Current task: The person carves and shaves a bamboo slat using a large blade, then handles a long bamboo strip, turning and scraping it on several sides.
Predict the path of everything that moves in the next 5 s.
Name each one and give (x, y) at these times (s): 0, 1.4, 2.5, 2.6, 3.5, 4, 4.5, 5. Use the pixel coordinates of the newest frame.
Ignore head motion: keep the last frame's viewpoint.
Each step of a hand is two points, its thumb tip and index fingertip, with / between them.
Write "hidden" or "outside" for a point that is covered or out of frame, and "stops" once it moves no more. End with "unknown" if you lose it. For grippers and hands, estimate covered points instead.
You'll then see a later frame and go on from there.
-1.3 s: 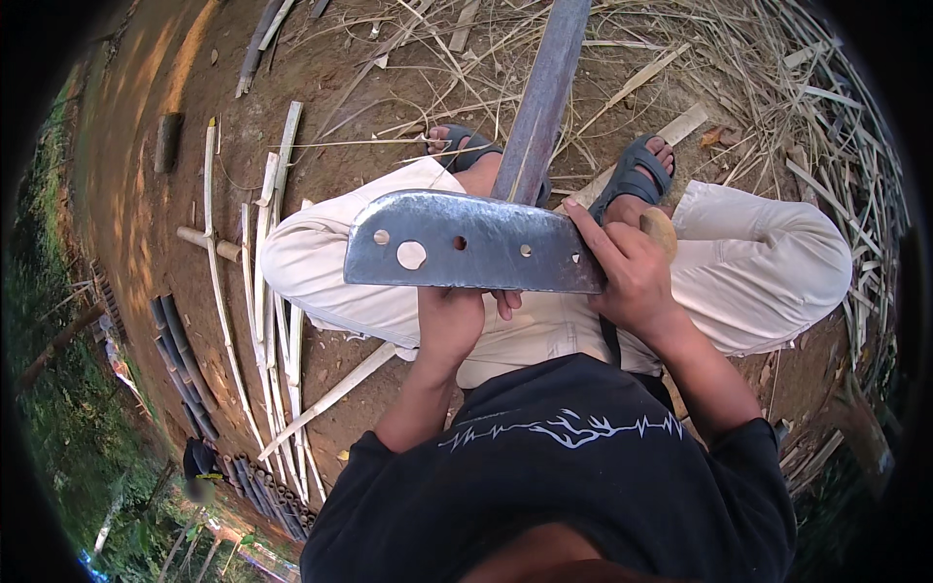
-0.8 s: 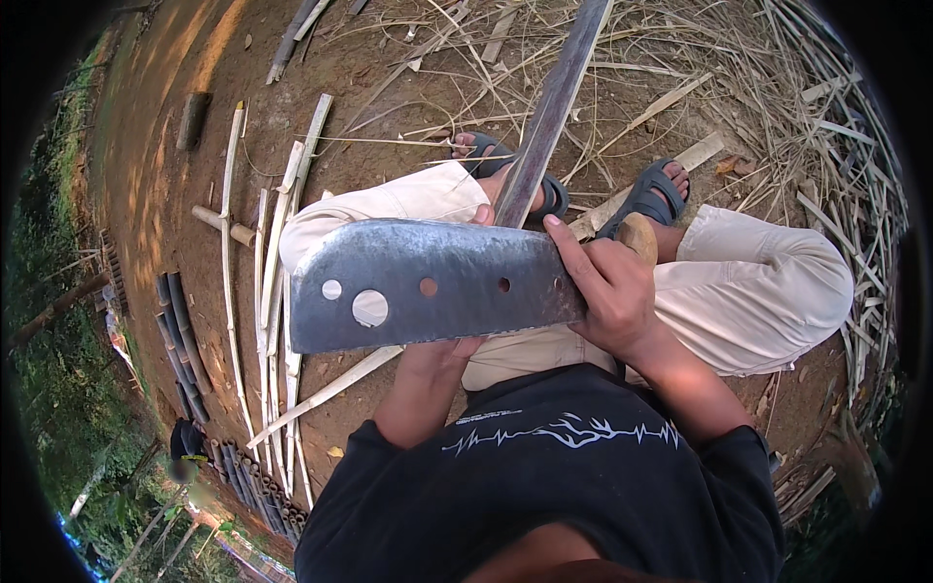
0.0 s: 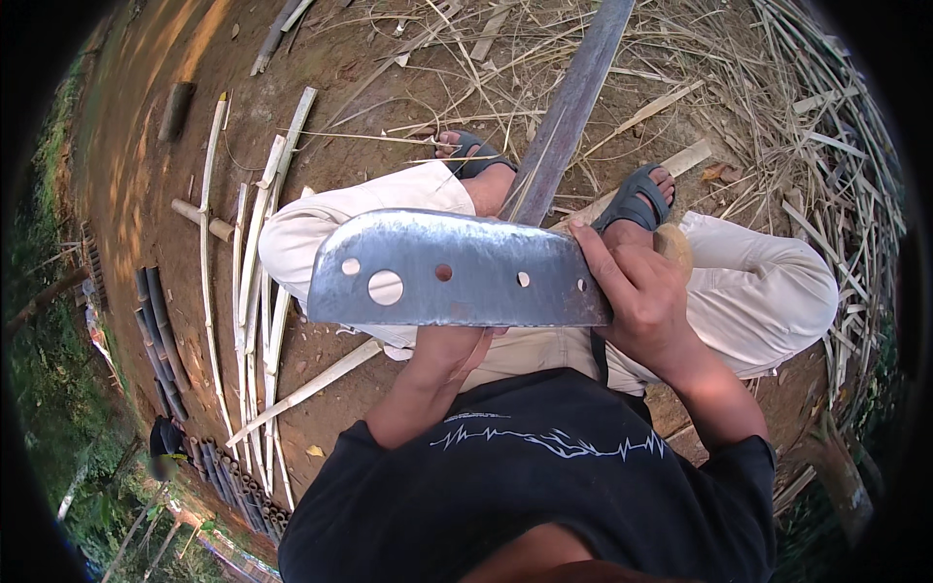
large wooden-handled blade with holes: (503, 273) (584, 115) (588, 46) (580, 52) (521, 128) (593, 112) (628, 57) (594, 78)
long bamboo slat, dark outside and pale inside: (563, 124) (574, 50) (534, 66) (526, 71) (535, 68) (561, 136) (553, 132) (534, 125)
left hand: (473, 247)/(497, 239) (443, 247)/(471, 278) (385, 355)/(391, 374) (384, 358)/(388, 376) (507, 143)/(493, 164) (540, 208)/(519, 243) (508, 273)/(491, 305) (472, 321)/(456, 353)
right hand: (597, 280)/(577, 221) (652, 147)/(637, 91) (621, 79)/(614, 48) (613, 85)/(605, 53) (571, 137)/(554, 107) (650, 123)/(637, 98) (672, 93)/(663, 64) (642, 100)/(628, 70)

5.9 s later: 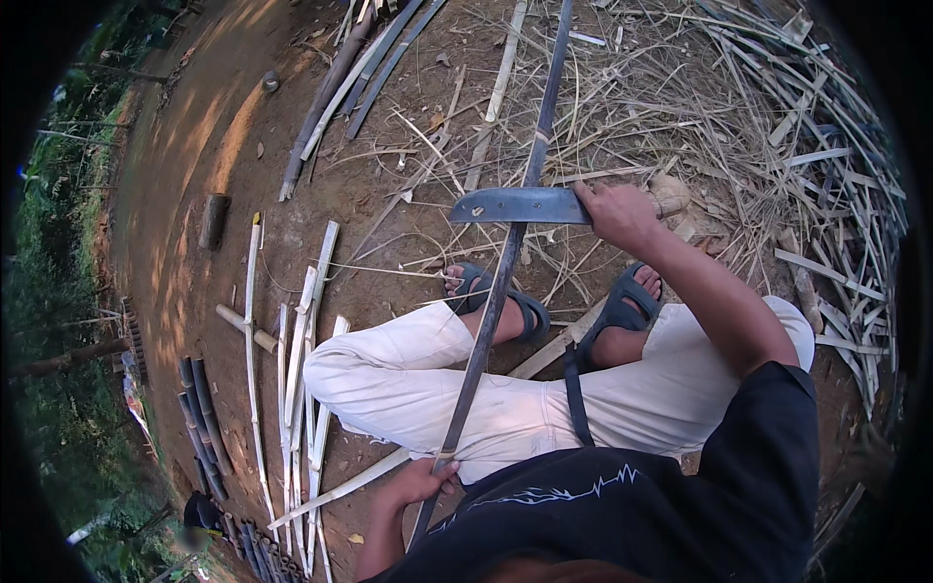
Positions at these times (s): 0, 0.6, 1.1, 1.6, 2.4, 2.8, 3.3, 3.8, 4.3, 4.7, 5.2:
large wooden-handled blade with holes: (554, 206) (596, 145) (564, 168) (554, 222) (564, 204) (560, 212) (562, 197) (552, 194) (603, 82) (643, 180) (616, 220)
long bamboo slat, dark outside and pale inside: (506, 270) (512, 267) (521, 222) (528, 249) (517, 260) (516, 270) (507, 274) (503, 272) (505, 267) (496, 259) (454, 296)
left hand: (457, 466)/(453, 477) (459, 475)/(452, 480) (524, 275)/(502, 287) (518, 273)/(529, 296) (484, 381)/(483, 399) (468, 426)/(473, 447) (450, 474)/(452, 492) (441, 480)/(445, 496) (441, 475)/(443, 494) (438, 423)/(453, 451) (422, 356)/(443, 366)
right hand: (600, 197)/(592, 184) (630, 155)/(627, 145) (605, 185)/(600, 170) (600, 228)/(580, 201) (604, 209)/(593, 188) (607, 202)/(592, 182) (602, 192)/(589, 175) (592, 180)/(579, 169) (625, 109)/(625, 109) (646, 195)/(654, 189) (563, 361)/(562, 354)

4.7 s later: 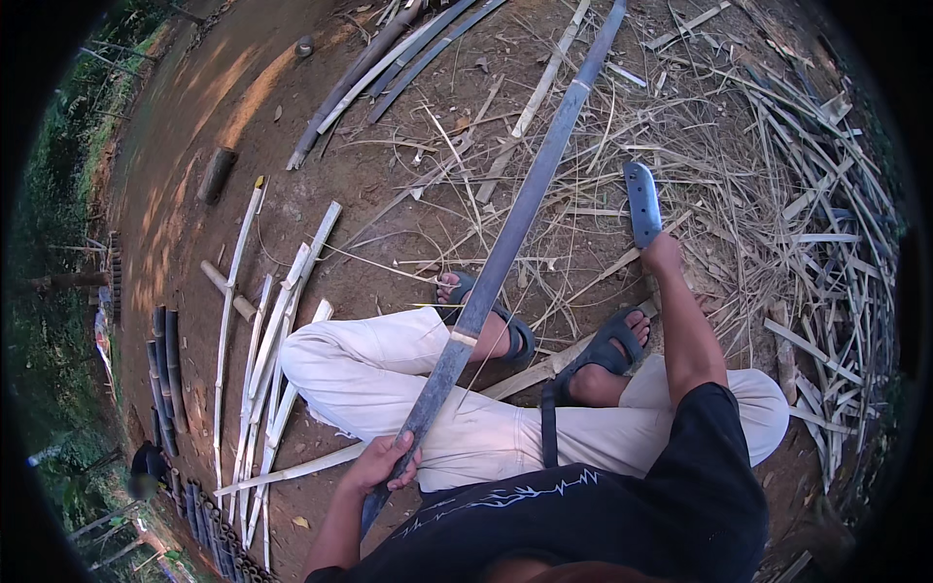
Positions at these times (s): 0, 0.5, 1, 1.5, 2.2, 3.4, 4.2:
large wooden-handled blade with holes: (647, 226) (618, 266) (618, 266) (618, 266) (618, 266) (641, 211) (539, 301)
long bamboo slat, dark outside and pale inside: (491, 280) (445, 310) (434, 326) (446, 330) (455, 351) (485, 254) (489, 336)
left hand: (406, 432)/(415, 461) (401, 363)/(420, 377) (401, 363)/(417, 375) (416, 367)/(425, 384) (437, 371)/(436, 395) (522, 239)/(489, 219) (490, 328)/(496, 357)
right hand: (648, 243)/(657, 238) (540, 393)/(540, 385) (590, 388)/(596, 385) (590, 388)/(596, 385) (742, 470)/(686, 389) (627, 233)/(634, 244) (579, 311)/(588, 291)

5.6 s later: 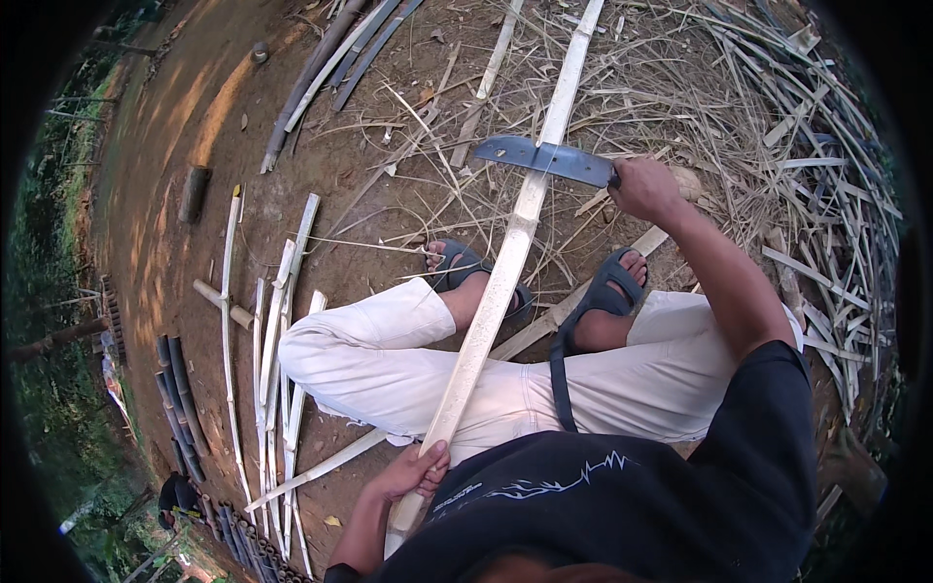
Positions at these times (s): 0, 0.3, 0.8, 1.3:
large wooden-handled blade with holes: (580, 166) (587, 152) (591, 157) (538, 240)
left hand: (443, 442)/(435, 467) (428, 465)/(420, 489) (414, 464)/(415, 486) (413, 449)/(386, 441)
right hand: (612, 192)/(623, 182) (617, 175)/(628, 173) (612, 188)/(623, 180) (577, 253)/(580, 232)

